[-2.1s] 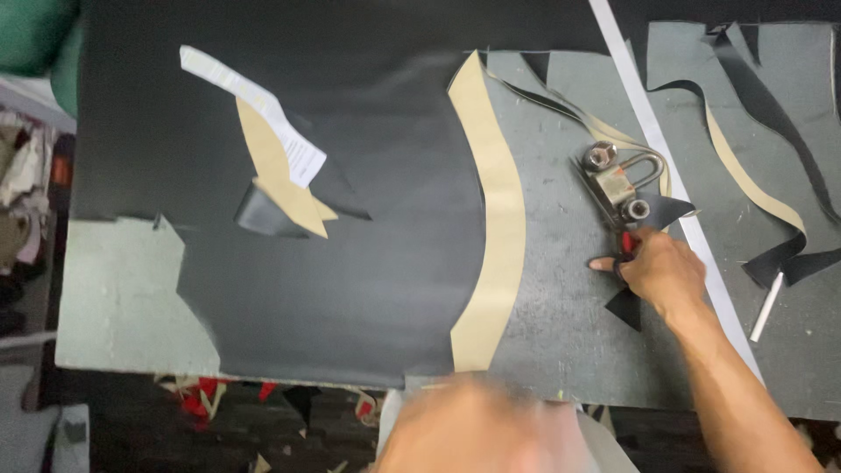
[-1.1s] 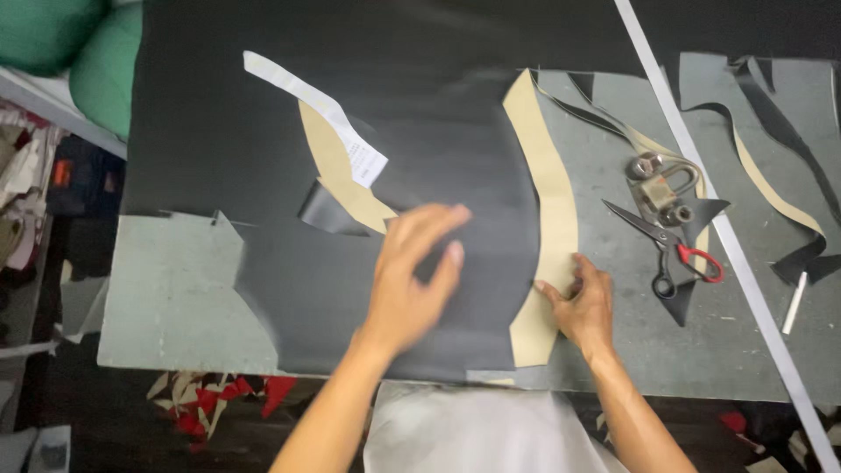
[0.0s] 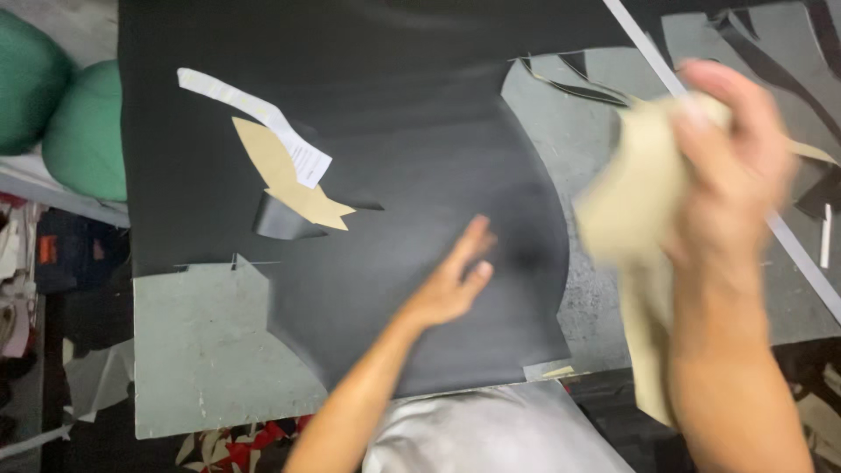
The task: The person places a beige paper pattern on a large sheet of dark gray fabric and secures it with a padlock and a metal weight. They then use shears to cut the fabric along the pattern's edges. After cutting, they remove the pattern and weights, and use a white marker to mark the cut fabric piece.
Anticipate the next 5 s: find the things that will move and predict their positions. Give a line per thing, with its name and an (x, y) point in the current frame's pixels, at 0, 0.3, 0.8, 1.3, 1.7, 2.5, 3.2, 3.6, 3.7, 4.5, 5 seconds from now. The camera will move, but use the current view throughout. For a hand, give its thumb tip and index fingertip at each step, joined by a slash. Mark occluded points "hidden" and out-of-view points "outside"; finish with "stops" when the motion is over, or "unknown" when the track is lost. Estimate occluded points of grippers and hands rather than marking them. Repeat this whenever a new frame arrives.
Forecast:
curved beige pattern strip: (637, 210) (494, 179) (516, 203) (534, 222) (524, 204) (439, 174) (438, 179) (438, 179) (438, 179) (419, 177) (424, 176)
curved beige pattern strip: hidden hidden hidden hidden (527, 266) (505, 254) (496, 200) (486, 215) (488, 222) (497, 206) (497, 219)
left hand: (482, 262)/(476, 218) (491, 224)/(493, 216) (510, 281)/(500, 245) (485, 165)/(490, 137) (510, 230)/(499, 176) (479, 270)/(503, 210) (502, 299)/(499, 276) (489, 307)/(476, 254) (482, 303)/(477, 255) (489, 239)/(485, 176) (487, 247)/(489, 183)
right hand: (679, 124)/(690, 87) (533, 128)/(555, 104) (521, 271)/(535, 255) (530, 291)/(531, 279) (522, 295)/(529, 285) (543, 297)/(546, 270) (532, 230)/(542, 202) (529, 315)/(526, 302) (516, 325)/(516, 311) (486, 325)/(522, 282) (483, 319)/(523, 269)

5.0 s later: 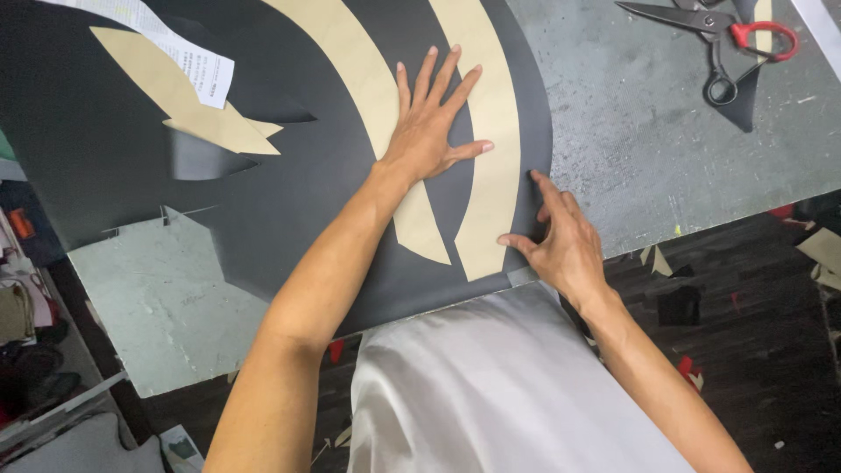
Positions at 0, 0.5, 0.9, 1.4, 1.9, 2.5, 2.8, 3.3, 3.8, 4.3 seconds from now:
curved beige pattern strip: (374, 95) (370, 93) (389, 127) (412, 123) (421, 125) (417, 125) (420, 118) (420, 113) (417, 127) (416, 131)
curved beige pattern strip: (495, 118) (490, 110) (489, 115) (496, 127) (495, 140) (493, 143) (496, 135) (497, 134) (496, 143) (495, 152)
left hand: (490, 156)/(478, 71) (482, 152)/(461, 74) (423, 182)/(395, 128) (444, 163)/(419, 104) (446, 163)/(420, 102) (481, 149)/(480, 82) (484, 149)/(479, 79) (478, 135)/(461, 60) stops

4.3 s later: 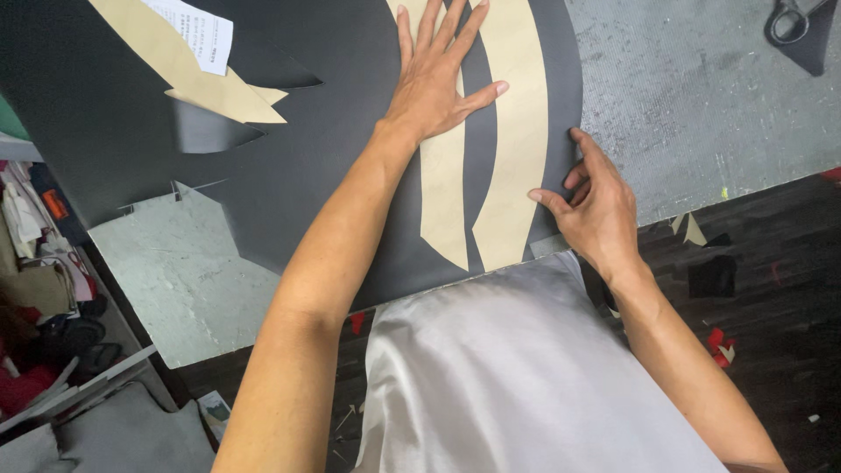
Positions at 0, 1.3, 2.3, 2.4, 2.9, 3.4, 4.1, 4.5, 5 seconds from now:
curved beige pattern strip: (436, 72) (436, 64) (437, 62) (434, 63) (420, 59) (413, 49) (424, 49) (414, 39) (411, 37)
curved beige pattern strip: (522, 105) (524, 90) (523, 87) (521, 85) (498, 62) (478, 55) (490, 61) (481, 48) (473, 42)
small metal socket weight: outside outside outside outside outside outside (505, 193) stops
left hand: (506, 93)/(484, 5) (506, 95)/outside (509, 96)/outside (508, 98)/(483, 1) (496, 99)/(469, 3) (485, 105)/(462, 11) (498, 105)/(473, 9) (497, 98)/(470, 4) (482, 71)/(468, 7)
right hand: (529, 201)/(576, 132) (531, 202)/(577, 132) (533, 199)/(579, 129) (532, 198)/(576, 130) (674, 29)/outside outside outside outside outside

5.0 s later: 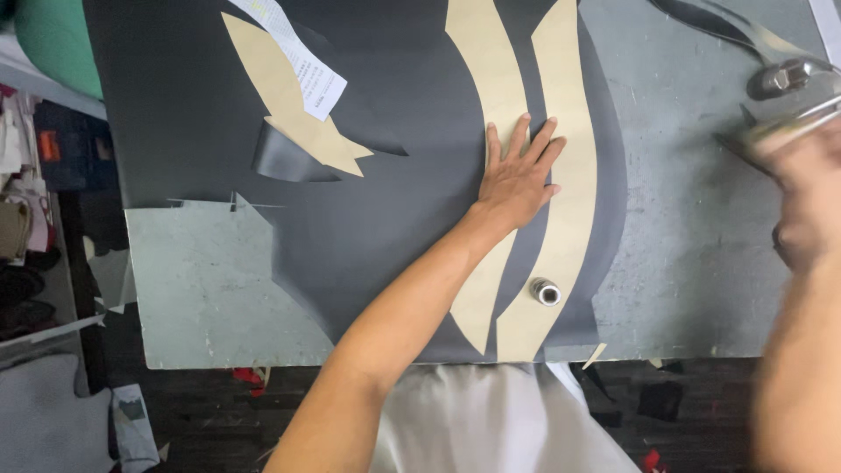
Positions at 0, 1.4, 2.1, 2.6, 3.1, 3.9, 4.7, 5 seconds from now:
red-handled shears: (738, 148) (738, 148) (738, 148) outside outside (563, 455) (568, 446) (567, 445)
curved beige pattern strip: (507, 145) (506, 125) (511, 149) (532, 203) (572, 223) stops
curved beige pattern strip: (573, 177) (628, 266) stops
metal padlock: (795, 127) (666, 238) stops
large metal socket weight: (778, 79) (619, 111) (565, 57) hidden hidden hidden hidden hidden
left hand: (557, 191)/(562, 140) (551, 194)/(559, 137) (554, 198)/(554, 150) (556, 213)/(561, 187) (607, 359)/(646, 319) (570, 360)/(628, 341) (564, 356)/(623, 333) (566, 357)/(626, 332)
right hand: (716, 154)/(776, 111) (620, 128)/(632, 90) (758, 159)/(787, 130) (819, 281)/(838, 254) (807, 353)/(815, 326) outside outside/(529, 471) outside/(530, 472)

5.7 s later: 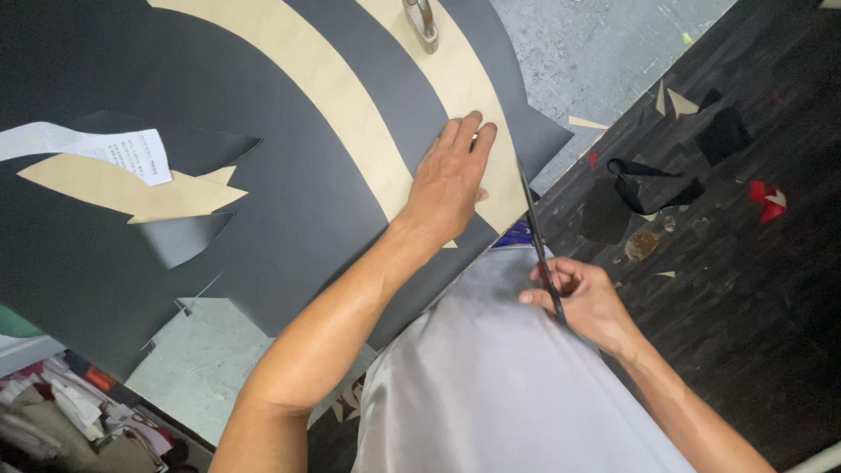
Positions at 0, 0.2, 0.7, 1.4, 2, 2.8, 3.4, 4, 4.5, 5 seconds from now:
red-handled shears: (539, 243) (538, 239) (537, 222) (534, 207) (538, 204) (550, 179) (552, 163) (551, 147) (550, 132) (538, 109)
metal padlock: (422, 22) (422, 22) (422, 22) (422, 22) (439, 7) (425, 49) (426, 63) (437, 63) (436, 61) (430, 58)
left hand: (480, 198)/(493, 128) (480, 197)/(493, 126) (481, 196)/(493, 124) (482, 193)/(497, 121) (488, 92)/(468, 30) (406, 87)/(389, 49) (410, 107)/(388, 63) (480, 110)/(423, 28) (478, 111)/(421, 27) (474, 110)/(416, 26)
right hand: (522, 300)/(535, 288) (521, 294)/(532, 282) (517, 271)/(528, 263) (522, 265)/(531, 256) (522, 255)/(536, 246) (537, 231)/(548, 228) (543, 214)/(554, 210) (543, 200)/(556, 195) (543, 183)/(553, 179) (538, 158)/(547, 155)

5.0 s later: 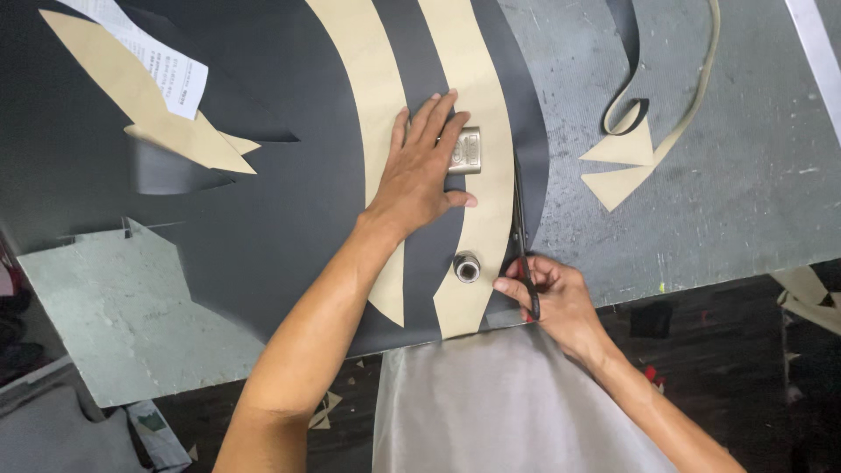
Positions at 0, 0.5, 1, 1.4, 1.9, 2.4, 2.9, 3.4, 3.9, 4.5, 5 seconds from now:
red-handled shears: (520, 236) (522, 211) (519, 184) (520, 165) (517, 142) (517, 128) (508, 107) (501, 88) (496, 72) (509, 90) (494, 76)
metal padlock: (461, 150) (460, 147) (455, 139) (456, 137) (455, 132) (441, 118) stops
left hand: (472, 211)/(466, 115) (472, 208)/(462, 109) (468, 201)/(457, 105) (467, 200)/(455, 103) (467, 196)/(455, 101) (462, 172)/(447, 85) (433, 3)/outside (436, 3)/outside (441, 3)/outside stops
right hand: (498, 282)/(506, 281) (503, 260)/(510, 259) (504, 238)/(512, 235) (508, 219)/(516, 216) (507, 197)/(517, 194) (506, 183)/(518, 179) (499, 165)/(510, 164) (489, 144)/(502, 143) (484, 130)/(495, 129) (496, 150)/(514, 146) (481, 132)/(491, 130)

